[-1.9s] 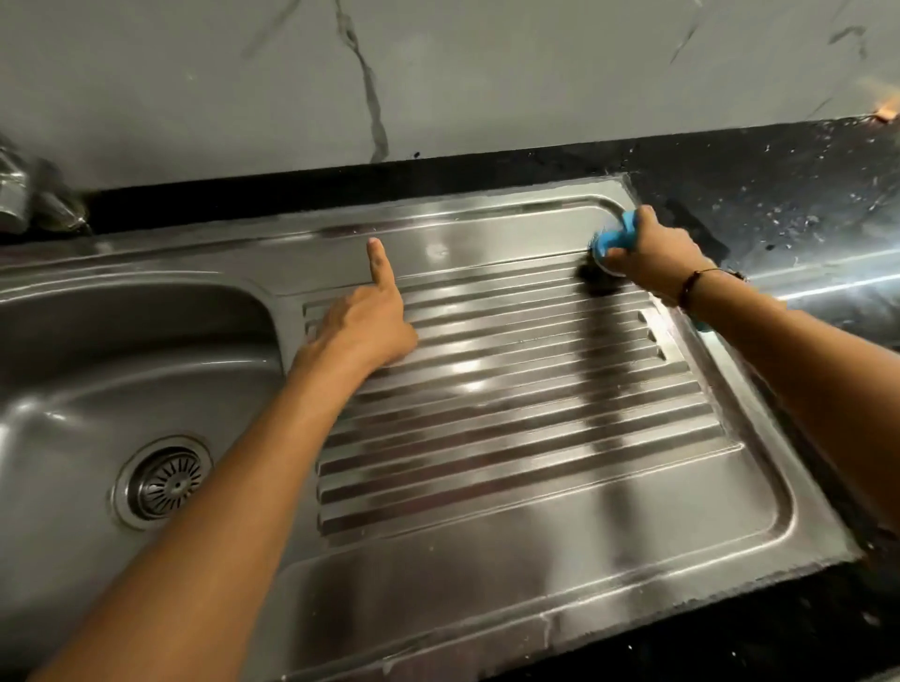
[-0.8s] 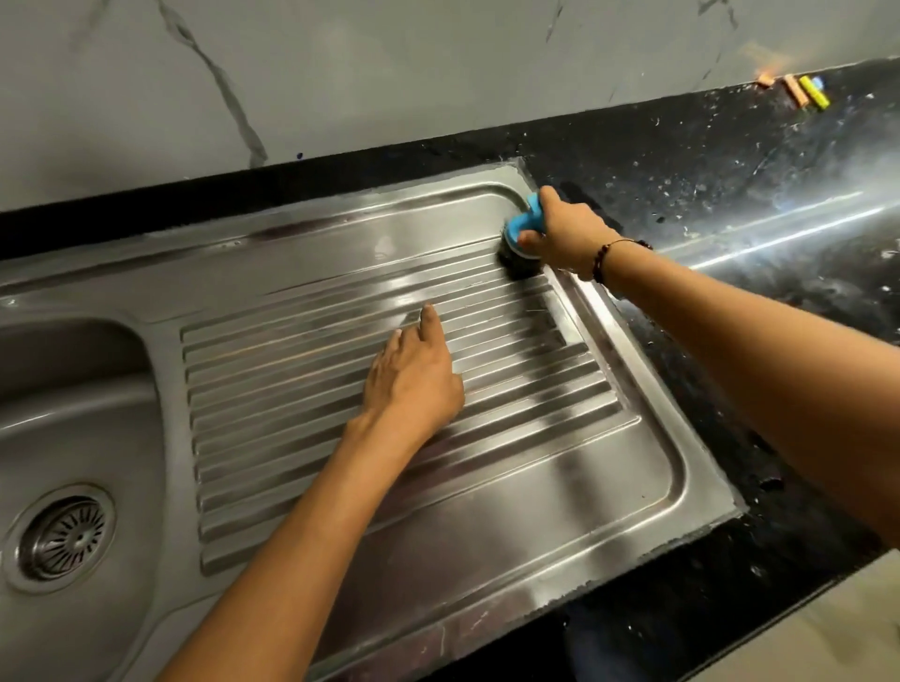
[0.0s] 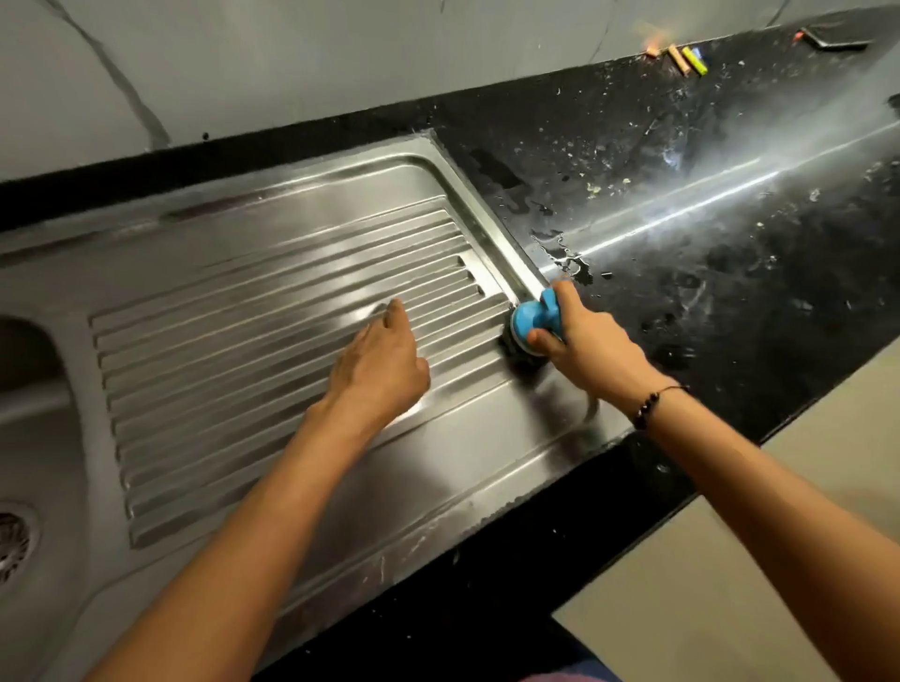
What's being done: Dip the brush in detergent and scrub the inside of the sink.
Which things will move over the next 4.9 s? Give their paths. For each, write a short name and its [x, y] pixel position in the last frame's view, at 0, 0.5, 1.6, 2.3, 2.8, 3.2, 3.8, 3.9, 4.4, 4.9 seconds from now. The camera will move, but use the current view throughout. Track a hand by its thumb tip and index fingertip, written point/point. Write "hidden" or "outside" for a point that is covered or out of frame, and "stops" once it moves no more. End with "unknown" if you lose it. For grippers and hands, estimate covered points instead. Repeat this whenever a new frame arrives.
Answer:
blue dish brush: [541, 322] [466, 347] outside outside outside outside [346, 289] [430, 263] [441, 206] [444, 184]
left hand: [410, 354]/[390, 293] [368, 388]/[362, 330] outside unknown
right hand: [528, 331]/[547, 302] [455, 355]/[478, 319] outside outside outside outside [329, 302]/[366, 272] [416, 271]/[452, 248] [430, 217]/[463, 205] [435, 195]/[464, 182]

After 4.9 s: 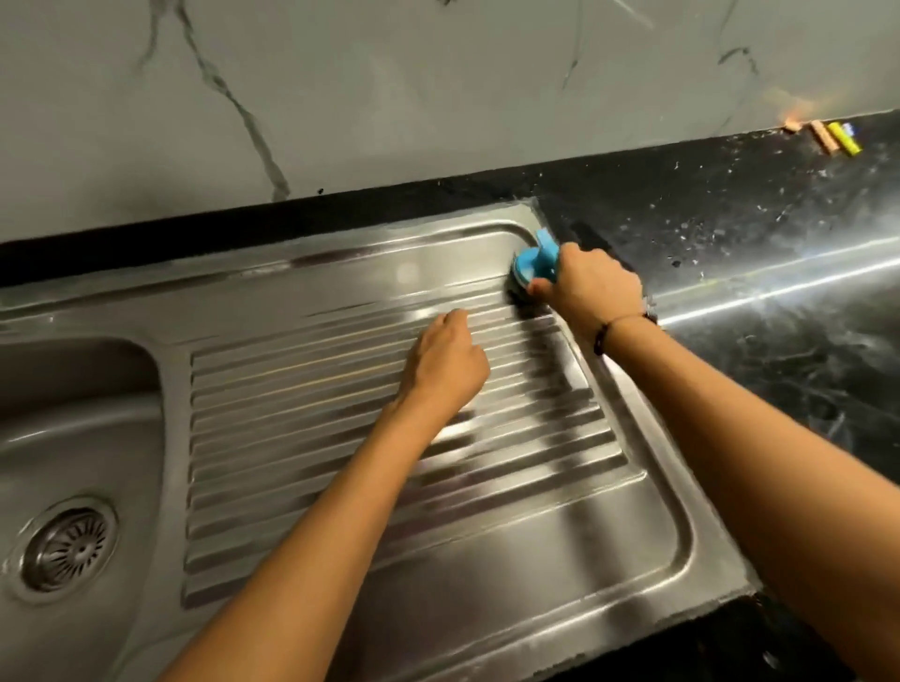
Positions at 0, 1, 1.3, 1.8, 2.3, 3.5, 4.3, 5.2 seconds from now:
blue dish brush: [541, 264] [428, 276] [479, 283] [402, 335] [320, 346] [212, 515] [583, 506] [159, 645]
left hand: [466, 346]/[463, 320] [381, 340]/[366, 314] [407, 355]/[398, 321] [345, 398]/[337, 364] [205, 455]/[198, 411] [118, 575]/[162, 520] [270, 667]/[303, 572] outside/[35, 624]
right hand: [531, 277]/[563, 263] [419, 290]/[445, 272] [467, 304]/[496, 290] [391, 358]/[421, 338] [299, 365]/[340, 341] [200, 551]/[247, 502] [566, 539]/[598, 503] outside/[192, 635]

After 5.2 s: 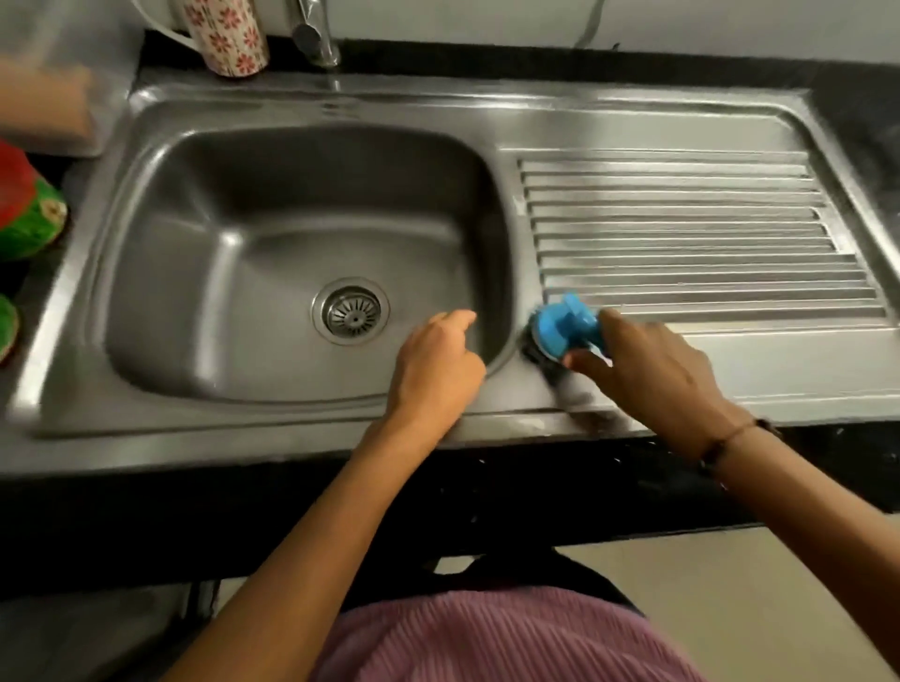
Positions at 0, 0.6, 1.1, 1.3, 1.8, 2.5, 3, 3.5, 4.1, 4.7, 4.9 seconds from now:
blue dish brush: [574, 326] [524, 226] [460, 312] [401, 350] [319, 381] [164, 378] [255, 229] [314, 302] [304, 304] [380, 317] [363, 295]
left hand: [444, 352]/[464, 304] [435, 295]/[460, 258] [415, 326]/[433, 330] [352, 350]/[364, 349] [237, 363]/[234, 376] [205, 331]/[208, 332] [209, 312]/[211, 296] [269, 341]/[277, 338] [282, 333]/[288, 327] [303, 336]/[310, 338] [317, 329]/[321, 331]
right hand: [563, 344]/[590, 329] [516, 237]/[549, 221] [459, 332]/[482, 303] [401, 375]/[429, 369] [318, 397]/[341, 385] [239, 354]/[249, 352] [253, 240]/[274, 229] [312, 312]/[332, 300] [304, 312]/[324, 305] [379, 318]/[397, 305] [363, 304]/[381, 296]

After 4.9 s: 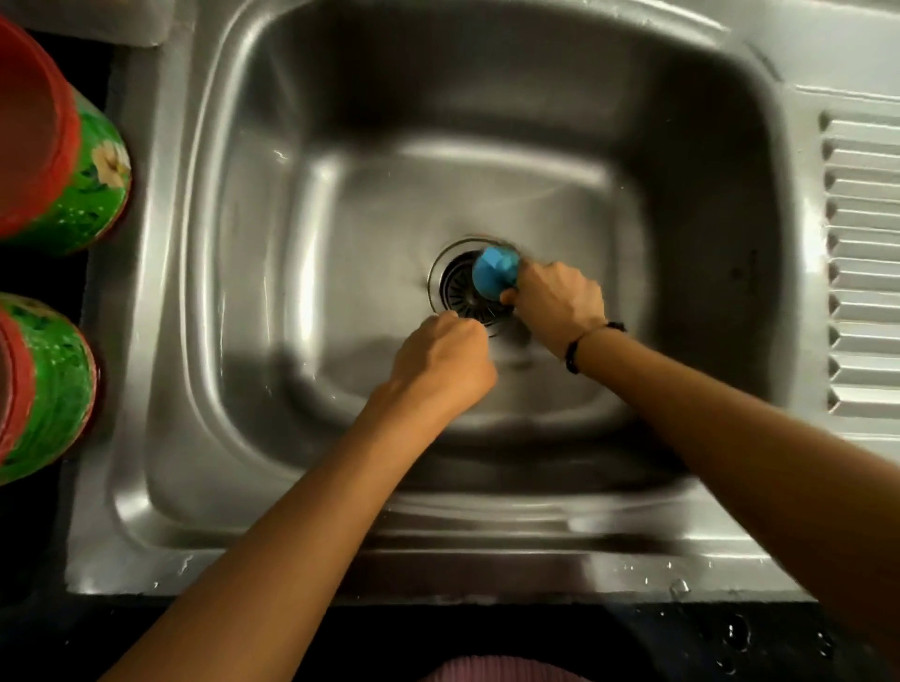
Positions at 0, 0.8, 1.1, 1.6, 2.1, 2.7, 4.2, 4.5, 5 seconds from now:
blue dish brush: [501, 273] [546, 243] [390, 254] [533, 319] [412, 367] [450, 362] [427, 375] [442, 372] [257, 345]
left hand: [470, 345]/[465, 338] [467, 323]/[463, 315] [457, 334]/[450, 320] [446, 361]/[447, 351] [343, 385]/[341, 358] [266, 411]/[276, 343] [191, 564]/[193, 446] [214, 578]/[212, 481] [113, 553]/[18, 438]
right hand: [503, 289]/[521, 274] [544, 258]/[561, 238] [395, 264]/[411, 247] [538, 338]/[550, 321] [398, 412]/[412, 398] [411, 444]/[453, 447] [407, 534]/[453, 510] [435, 516]/[456, 465] [176, 521]/[253, 493]

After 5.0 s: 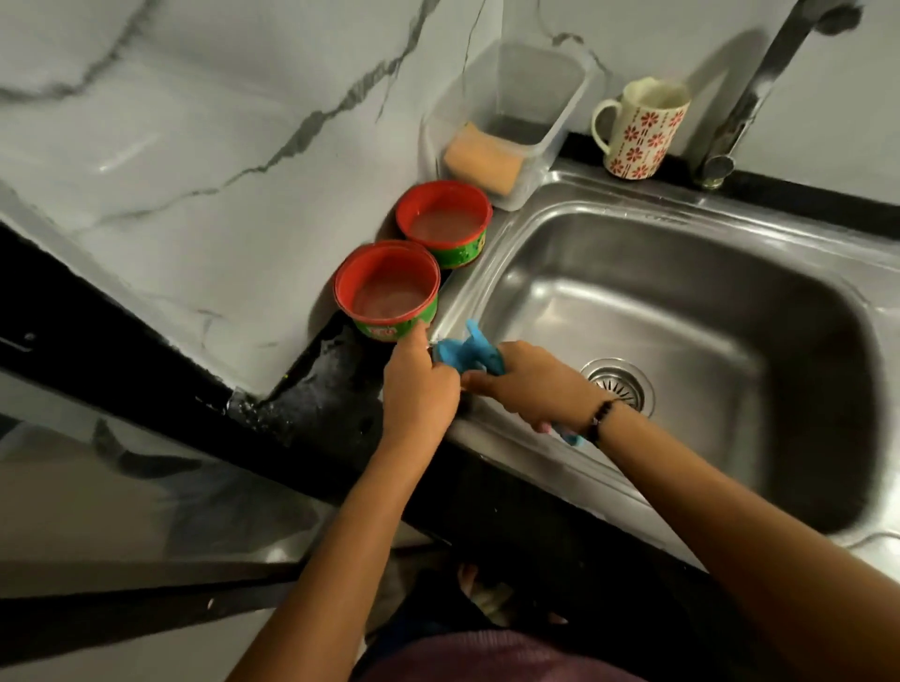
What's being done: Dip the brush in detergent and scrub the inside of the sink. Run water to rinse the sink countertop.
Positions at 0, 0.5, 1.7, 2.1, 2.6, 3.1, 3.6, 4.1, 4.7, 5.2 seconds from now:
blue dish brush: [475, 354] [436, 279] [414, 300] [396, 317] [392, 307] stops
cream mug with red flowers: [644, 129] [644, 129] [644, 129] [644, 129] [644, 129] [650, 146] [674, 230] [673, 277] [665, 309] [667, 313]
chrome faucet lever: [719, 163] [719, 163] [719, 163] [719, 163] [719, 163] [719, 163] [719, 163] [683, 164] stops
left hand: [437, 367]/[427, 310] [428, 361]/[443, 303] [534, 359]/[519, 322] [526, 391]/[525, 381] [635, 198]/[643, 203] [632, 127]/[596, 130] [666, 197]/[664, 193] [662, 254]/[663, 234] [656, 294]/[651, 277] [654, 301]/[648, 283]
right hand: [460, 371]/[486, 385] [418, 300]/[416, 266] [499, 305]/[483, 325] [431, 342]/[438, 363] [653, 169]/[685, 106] [660, 141]/[674, 137] [714, 205]/[729, 158] [688, 159]/[677, 170] [695, 168]/[671, 179] [708, 178]/[676, 185]

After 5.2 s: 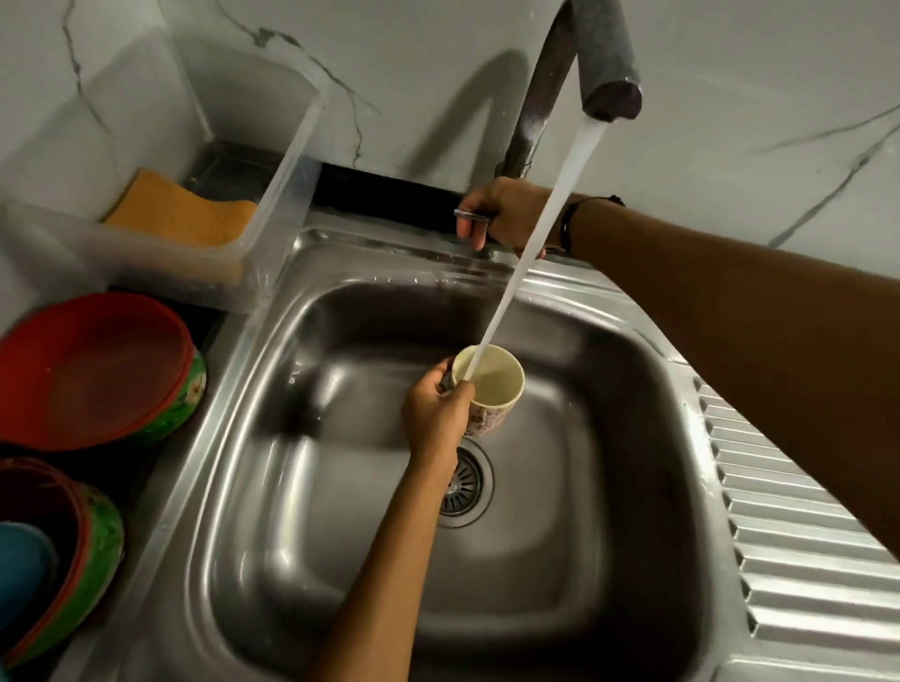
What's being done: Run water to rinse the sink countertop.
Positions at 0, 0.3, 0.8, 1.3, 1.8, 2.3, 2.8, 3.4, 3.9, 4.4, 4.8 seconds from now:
cream mug with red flowers: [487, 388] [478, 371] [485, 368] [484, 362] [487, 358] [488, 358] [491, 358] [496, 359] [776, 526] outside outside
chrome faucet lever: [472, 217] [473, 214] [473, 213] [471, 212] [471, 215] [470, 212] [472, 209] [517, 189] [510, 205] [510, 205] hidden
left hand: [469, 387]/[460, 359] [460, 372]/[446, 343] [466, 365]/[449, 336] [468, 362]/[447, 334] [467, 355]/[446, 327] [471, 356]/[448, 327] [473, 357]/[454, 329] [475, 357]/[459, 326] [730, 487]/[765, 444] outside outside
right hand: [499, 233]/[466, 241] [495, 230]/[465, 243] [488, 228]/[466, 239] [484, 217]/[467, 238] [485, 220]/[467, 237] [478, 223]/[463, 239] [467, 232]/[460, 234] [504, 200]/[495, 201] [858, 486]/[846, 477] outside outside

